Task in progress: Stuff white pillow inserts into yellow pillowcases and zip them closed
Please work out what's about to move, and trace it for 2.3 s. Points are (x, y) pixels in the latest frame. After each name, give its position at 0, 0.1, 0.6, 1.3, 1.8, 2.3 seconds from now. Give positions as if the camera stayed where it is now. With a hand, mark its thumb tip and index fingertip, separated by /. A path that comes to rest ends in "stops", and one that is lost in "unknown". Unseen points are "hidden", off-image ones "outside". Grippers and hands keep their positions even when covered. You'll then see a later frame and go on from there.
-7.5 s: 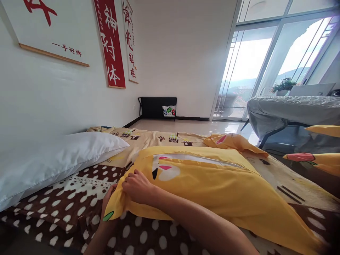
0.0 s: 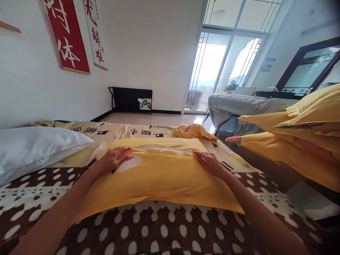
yellow pillowcase stuffed with white insert: (161, 176) (161, 174) (163, 162) (165, 143) (161, 172) (163, 156)
left hand: (129, 157)/(130, 152) (132, 158)/(132, 155) (135, 144)/(132, 147) (109, 113)/(107, 115) (131, 145)/(129, 143) (131, 121)/(131, 123)
right hand: (198, 157)/(192, 153) (194, 157)/(191, 154) (194, 143)/(194, 148) (229, 126)/(225, 130) (192, 150)/(192, 147) (199, 133)/(198, 134)

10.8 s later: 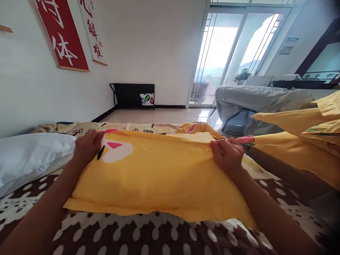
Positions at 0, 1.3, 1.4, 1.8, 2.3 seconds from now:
yellow pillowcase stuffed with white insert: (159, 172) (149, 173) (146, 174) (144, 173) (157, 174)
left hand: (100, 131)/(94, 141) (115, 158)/(109, 162) (111, 159)/(104, 164) (106, 156)/(103, 160) (100, 156)/(101, 164)
right hand: (209, 143)/(212, 147) (193, 153)/(194, 149) (194, 152)/(195, 148) (189, 149)/(191, 147) (113, 215)/(106, 206)

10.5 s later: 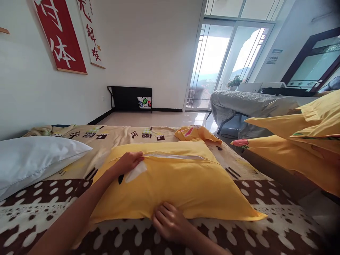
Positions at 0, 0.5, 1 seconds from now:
left hand: (144, 158)/(138, 162) (137, 162)/(130, 166) (128, 152)/(122, 159)
right hand: (157, 218)/(157, 220) (136, 214)/(132, 207) (131, 218)/(135, 222)

